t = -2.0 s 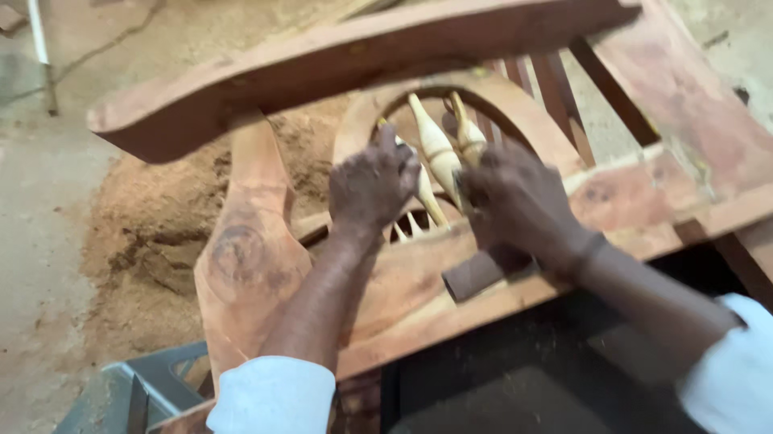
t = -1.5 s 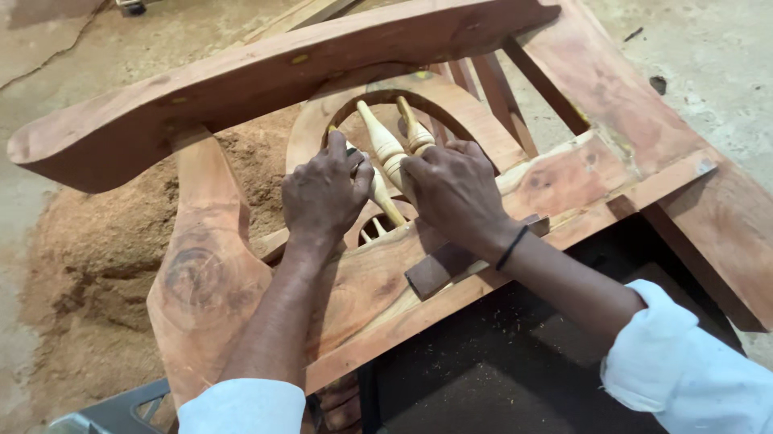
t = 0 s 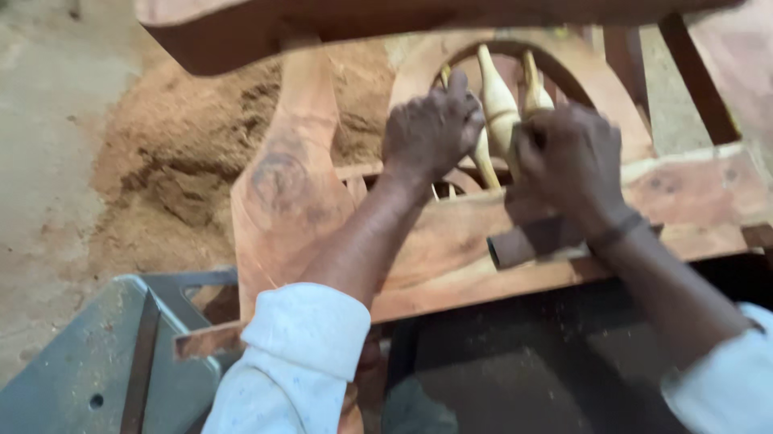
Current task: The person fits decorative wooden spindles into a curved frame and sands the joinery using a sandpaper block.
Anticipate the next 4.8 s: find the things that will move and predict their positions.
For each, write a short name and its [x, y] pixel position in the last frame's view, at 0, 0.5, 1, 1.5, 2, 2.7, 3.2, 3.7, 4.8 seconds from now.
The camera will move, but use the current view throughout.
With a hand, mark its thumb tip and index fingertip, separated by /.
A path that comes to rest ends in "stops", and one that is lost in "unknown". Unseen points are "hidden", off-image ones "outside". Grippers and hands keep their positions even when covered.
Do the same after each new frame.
folded brown sandpaper pad: [517, 147] [519, 148] [521, 149] [518, 144] [517, 141] [502, 89] [505, 118] hidden hidden
right hand: [517, 137]/[524, 137] [511, 148]/[518, 146] [520, 138]/[526, 138] [519, 131]/[522, 128] [531, 123]/[526, 121] [512, 88]/[501, 77] [518, 111]/[505, 93] [501, 76]/[495, 58] [512, 80]/[499, 57]

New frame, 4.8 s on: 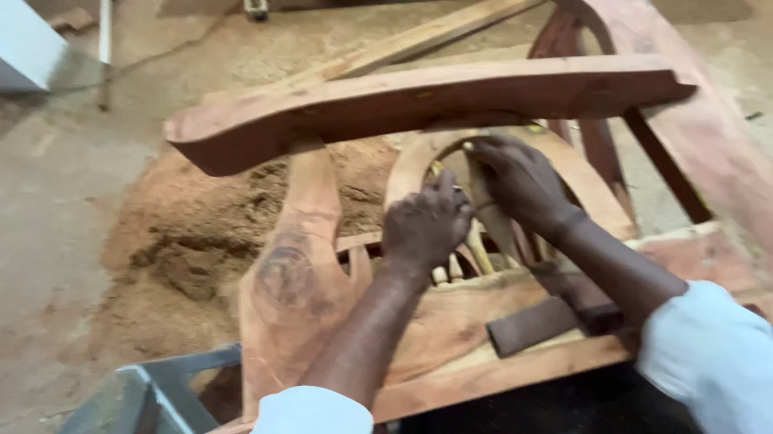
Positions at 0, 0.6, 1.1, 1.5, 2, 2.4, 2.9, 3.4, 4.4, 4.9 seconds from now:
long folded green-backed sandpaper: hidden [454, 192] hidden hidden hidden [439, 195] hidden hidden hidden hidden
left hand: [470, 205]/[448, 197] [463, 200]/[443, 193] [461, 203]/[437, 190] [456, 204]/[433, 187] [453, 200]/[429, 190] [449, 200]/[426, 184] [453, 202]/[433, 194] [451, 200]/[432, 188] [463, 198]/[447, 190] [464, 201]/[446, 196]
right hand: [491, 182]/[478, 164] [489, 181]/[480, 173] [474, 164]/[471, 160] [464, 170]/[456, 158] [465, 183]/[451, 173] [454, 188]/[443, 177] [465, 167]/[459, 165] [475, 185]/[469, 180] [481, 181]/[471, 168] [486, 184]/[474, 166]

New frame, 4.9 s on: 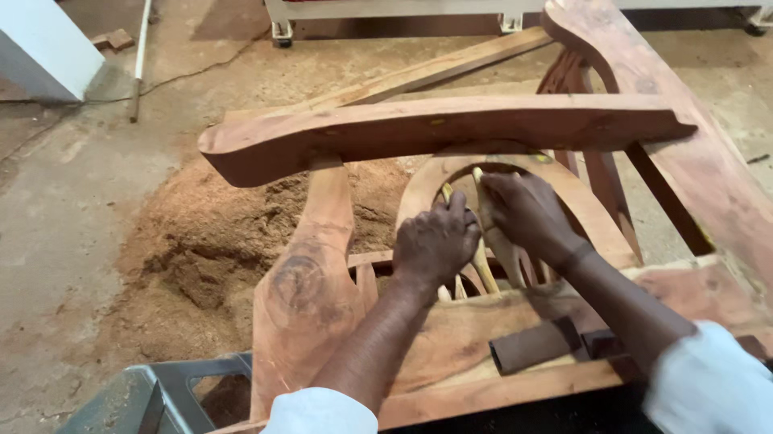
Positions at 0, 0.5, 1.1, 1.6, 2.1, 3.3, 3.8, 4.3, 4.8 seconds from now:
folded brown sandpaper pad: hidden [482, 200] hidden hidden [469, 183] [645, 261] outside outside [700, 380]
large dark sheet: [543, 414] [543, 414] [543, 414] [543, 414] [543, 414] [543, 414] outside outside outside
left hand: [472, 216]/[454, 210] [471, 220]/[453, 211] [469, 224]/[450, 205] [467, 218]/[450, 200] [457, 212]/[443, 204] [460, 211]/[451, 205] [458, 212]/[445, 199] [459, 207]/[448, 195] [468, 219]/[458, 210]
right hand: [493, 201]/[483, 183] [493, 205]/[477, 179] [492, 212]/[468, 198] [514, 224]/[471, 201] [473, 194]/[463, 165] [635, 268]/[650, 250] outside outside [692, 376]/[720, 321]

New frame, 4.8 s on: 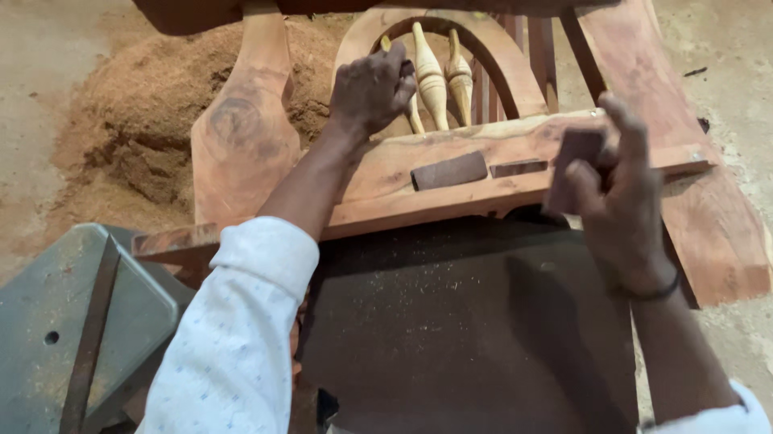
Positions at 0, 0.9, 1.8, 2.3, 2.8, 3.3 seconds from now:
folded brown sandpaper pad: [575, 169] [538, 124] [592, 210] [620, 150] [539, 93] [542, 108]
long folded green-backed sandpaper: [407, 69] [462, 138] [464, 136] [464, 135] [492, 158] [380, 168]
small folded sandpaper strip: [518, 169] [518, 169] [518, 169] [518, 169] [516, 165] [414, 179]
large dark sheet: [471, 332] [471, 332] [456, 310] [418, 260] stops
left hand: [409, 76]/[400, 67] [466, 181]/[451, 158] [469, 178]/[460, 153] [475, 155]/[486, 133] [494, 174]/[490, 157] [405, 191]/[380, 182]
right hand: [570, 169]/[593, 114] [531, 138]/[532, 127] [581, 214]/[584, 196] [603, 154]/[630, 116] [539, 97]/[536, 70] [543, 110]/[540, 84]

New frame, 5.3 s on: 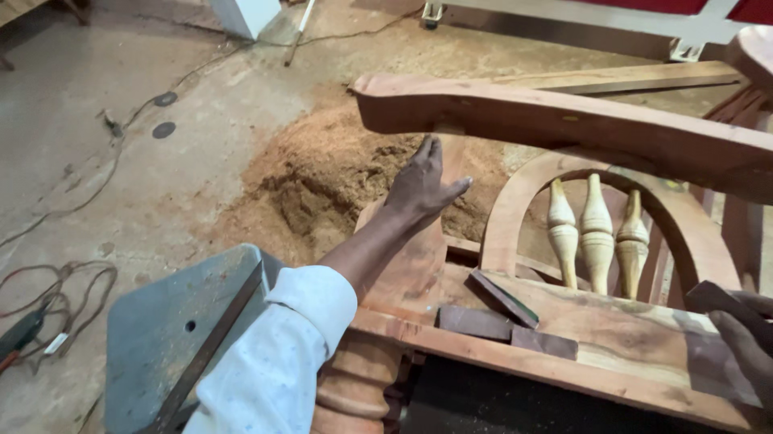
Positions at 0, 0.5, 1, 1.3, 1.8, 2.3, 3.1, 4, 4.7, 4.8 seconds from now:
folded brown sandpaper pad: [715, 301] [691, 292] [650, 276] [497, 250] [429, 233] [442, 238] [419, 236] [430, 240] [436, 224] [434, 245]
long folded green-backed sandpaper: [502, 298] [502, 298] [502, 298] [502, 298] [519, 296] [521, 277] [521, 276] [534, 326] stops
left hand: [469, 182]/[431, 135] [370, 271]/[345, 242] [465, 280]/[461, 259] [500, 234]/[498, 236] [438, 228]/[430, 227] [457, 231]/[444, 210] [430, 244]/[425, 219] [447, 243]/[425, 241] [444, 239]/[423, 248] [454, 240]/[434, 236]

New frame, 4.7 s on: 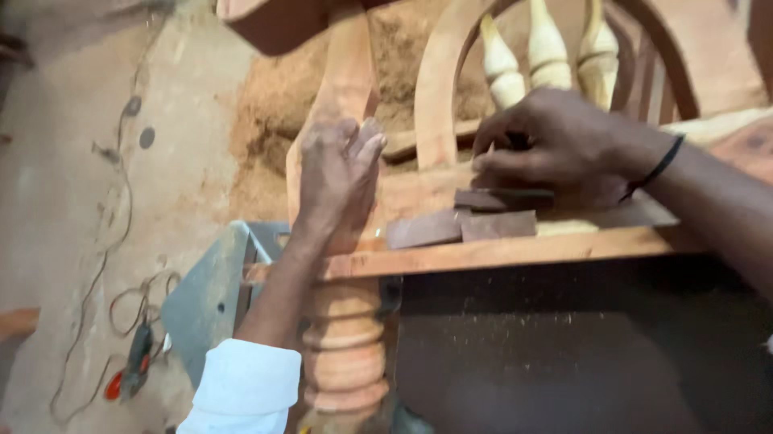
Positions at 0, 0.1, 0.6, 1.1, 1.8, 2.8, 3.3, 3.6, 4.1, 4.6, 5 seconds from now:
folded brown sandpaper pad: [366, 139] [366, 165] [381, 145] [373, 161] [376, 148] [380, 153] [375, 146] [374, 145] [373, 147] stops
left hand: [379, 152]/[367, 169] [379, 152]/[366, 154] [390, 150]/[371, 159] [388, 149]/[376, 167] [385, 157]/[377, 167] [389, 159]/[373, 161] [387, 143]/[385, 156] [386, 145]/[380, 150] [383, 150]/[371, 153] stops
right hand: [479, 170]/[480, 155] [482, 163]/[481, 153] [490, 154]/[489, 145] [494, 156]/[500, 148] [495, 142]/[509, 135] [496, 134]/[513, 127] [422, 167]/[469, 133] [417, 123]/[451, 85] [655, 14]/outside outside outside

